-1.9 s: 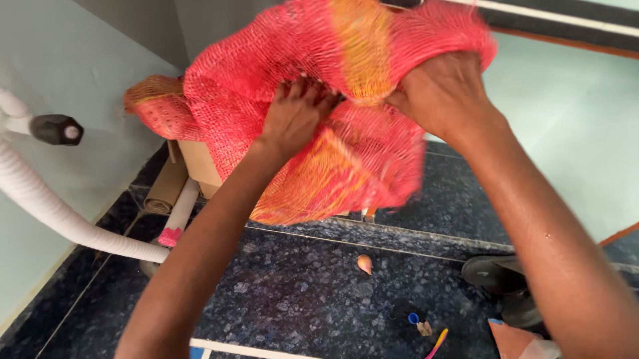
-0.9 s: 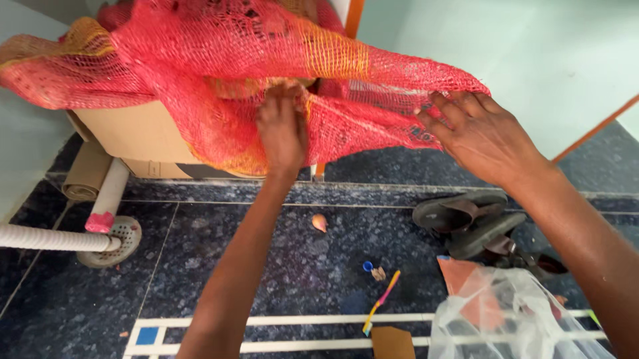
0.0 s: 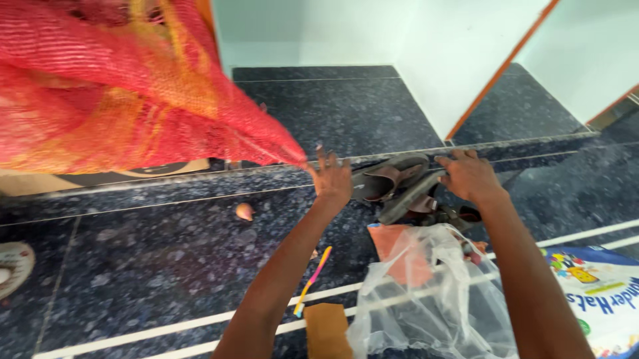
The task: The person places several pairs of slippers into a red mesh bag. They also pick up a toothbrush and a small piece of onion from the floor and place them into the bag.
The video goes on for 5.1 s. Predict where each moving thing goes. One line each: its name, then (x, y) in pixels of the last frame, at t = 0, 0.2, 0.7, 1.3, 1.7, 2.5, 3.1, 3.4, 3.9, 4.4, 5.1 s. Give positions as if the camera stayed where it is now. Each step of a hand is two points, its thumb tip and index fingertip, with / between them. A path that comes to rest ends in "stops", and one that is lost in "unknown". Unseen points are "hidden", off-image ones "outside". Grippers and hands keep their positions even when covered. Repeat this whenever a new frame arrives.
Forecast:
red mesh bag: (115, 90) (115, 90) (115, 90) (115, 90) (115, 90) (115, 90) (61, 78) (23, 86) (6, 85) (15, 85) (3, 86)
brown-strapped slipper: (412, 198) (412, 198) (412, 198) (409, 193) (392, 190) (384, 132) (343, 58) (271, 7) (141, 90) (124, 14) (137, 38)
left hand: (345, 176)/(345, 161) (361, 187)/(356, 173) (397, 221)/(392, 210) (402, 207)/(395, 197) (395, 178)/(382, 178) (347, 141)/(340, 148) (112, 120)/(73, 121) (81, 128)/outside outside outside outside
right hand: (441, 181)/(438, 159) (454, 189)/(454, 170) (431, 218)/(432, 208) (426, 230)/(423, 217) (442, 216)/(443, 193) (365, 166)/(360, 149) (331, 89)/(375, 52) (254, 67)/outside (96, 152)/(96, 91) (36, 84)/(68, 29) (40, 57)/outside

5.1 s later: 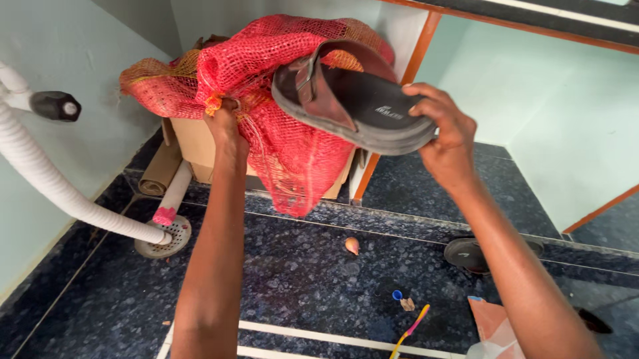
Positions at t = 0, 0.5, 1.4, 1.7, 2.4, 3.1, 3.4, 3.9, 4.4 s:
red mesh bag: (265, 115) (280, 98) (289, 82) (313, 84) (312, 92) (306, 107) (298, 109) (303, 110) (296, 110)
brown-strapped slipper: (351, 100) (316, 44) hidden hidden hidden hidden hidden hidden hidden
left hand: (231, 104)/(228, 97) (239, 48)/(236, 36) (302, 57)/(301, 50) (318, 129)/(313, 77) (294, 128)/(273, 82) (264, 123)/(241, 97) (298, 157)/(281, 148) (291, 152)/(291, 146) (294, 146)/(305, 148)
right hand: (405, 118)/(415, 105) (358, 61)/(356, 35) (313, 69)/(310, 65) (359, 81)/(354, 58) (434, 91)/(431, 75) (342, 155)/(339, 144) (342, 117)/(348, 89) (331, 154)/(337, 149) (312, 157)/(313, 125)

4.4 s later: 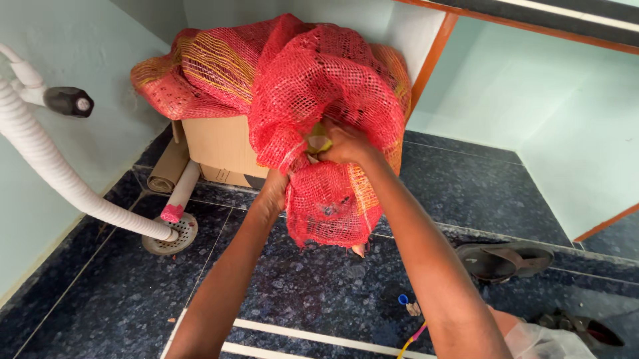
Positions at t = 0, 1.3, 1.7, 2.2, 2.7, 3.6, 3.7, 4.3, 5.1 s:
red mesh bag: (300, 110) (291, 96) (292, 95) (299, 108) (307, 108) (340, 108) (345, 107) (293, 94) (311, 91)
left hand: (296, 148)/(308, 149) (292, 117)/(299, 111) (297, 145)/(303, 142) (291, 147)/(305, 143) (305, 148)/(316, 146) (345, 138)/(348, 140) (338, 135)/(343, 137) (254, 147)/(247, 122) (282, 43)/(266, 25)
right hand: (315, 159)/(317, 125) (348, 122)/(335, 91) (321, 105)/(314, 93) (344, 151)/(362, 160) (355, 129)/(351, 136) (429, 62)/(417, 50) (435, 44)/(427, 38) (332, 34)/(323, 24) (345, 58)/(339, 37)

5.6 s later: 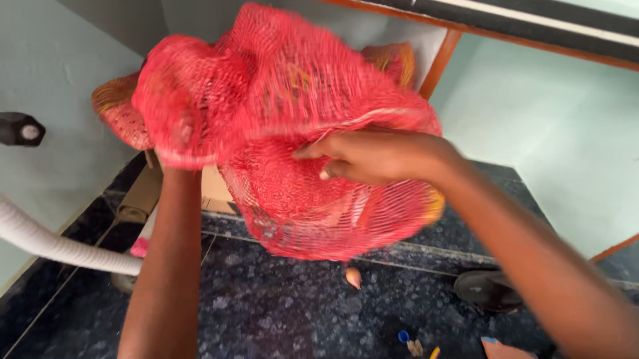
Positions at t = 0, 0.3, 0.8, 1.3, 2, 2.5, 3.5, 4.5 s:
red mesh bag: (285, 125) (269, 135) (306, 165) (326, 198) (328, 183) stops
brown-strapped slipper: (491, 290) (491, 290) (491, 290) (491, 290) (491, 290) (520, 294) (495, 291) (510, 264)
left hand: (230, 111)/(212, 80) (234, 220)/(242, 192) (407, 341)/(409, 341) (367, 304)/(377, 289) (506, 348)/(509, 353) (487, 338)/(490, 342) (511, 331)/(489, 321) (482, 298)/(444, 279)
right hand: (327, 172)/(300, 150) (449, 194)/(397, 143) (581, 291)/(561, 245) outside (580, 350)/(577, 338) (534, 308)/(552, 304) (556, 288)/(554, 289) (557, 327)/(568, 301)

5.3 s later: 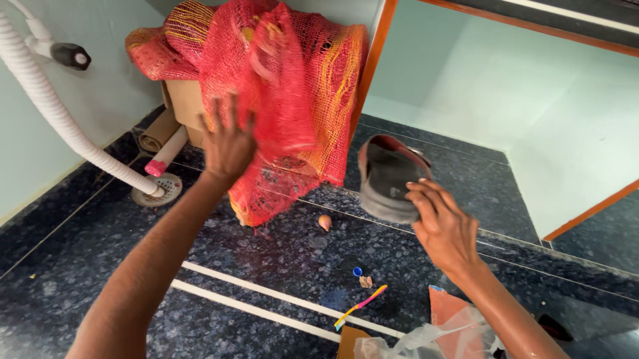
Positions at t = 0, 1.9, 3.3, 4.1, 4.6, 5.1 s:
red mesh bag: (265, 95) (223, 68) (259, 80) (268, 93) (260, 91) (292, 98)
brown-strapped slipper: (392, 179) outside hidden hidden hidden hidden
left hand: (247, 139)/(255, 118) outside outside (223, 22)/(226, 13) (256, 51)/(263, 38) (393, 134)/(399, 129)
right hand: (420, 216)/(411, 197) outside (215, 45)/(209, 31) (266, 51)/(274, 32) (344, 127)/(337, 92) (437, 190)/(433, 148)

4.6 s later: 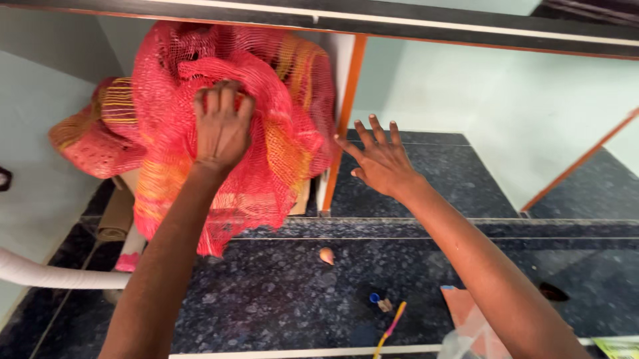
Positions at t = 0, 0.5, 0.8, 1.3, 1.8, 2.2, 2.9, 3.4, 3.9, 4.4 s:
red mesh bag: (225, 135) (260, 133) stops
small black shoe: (551, 292) (551, 292) (551, 292) (551, 292) (551, 292) (551, 292) (551, 292) (541, 307) (568, 299) (512, 275)
clear plastic bag: (469, 341) (469, 341) (469, 341) (469, 341) (469, 341) outside outside outside outside outside
left hand: (243, 116)/(248, 100) (417, 176)/(421, 170) (466, 216)/(473, 212) (519, 277)/(523, 272) (567, 330)/(560, 314) (545, 349)/(541, 326) (530, 358)/(531, 335) (526, 354)/(526, 340) (535, 342)/(532, 333) (539, 308)/(516, 287)
right hand: (354, 173)/(337, 139) (468, 220)/(454, 180) (548, 246)/(538, 204) (634, 331)/(634, 294) outside (592, 335)/(588, 323) (583, 347)/(573, 311) (580, 331)/(575, 314) (582, 319)/(592, 318) (554, 271)/(540, 281)

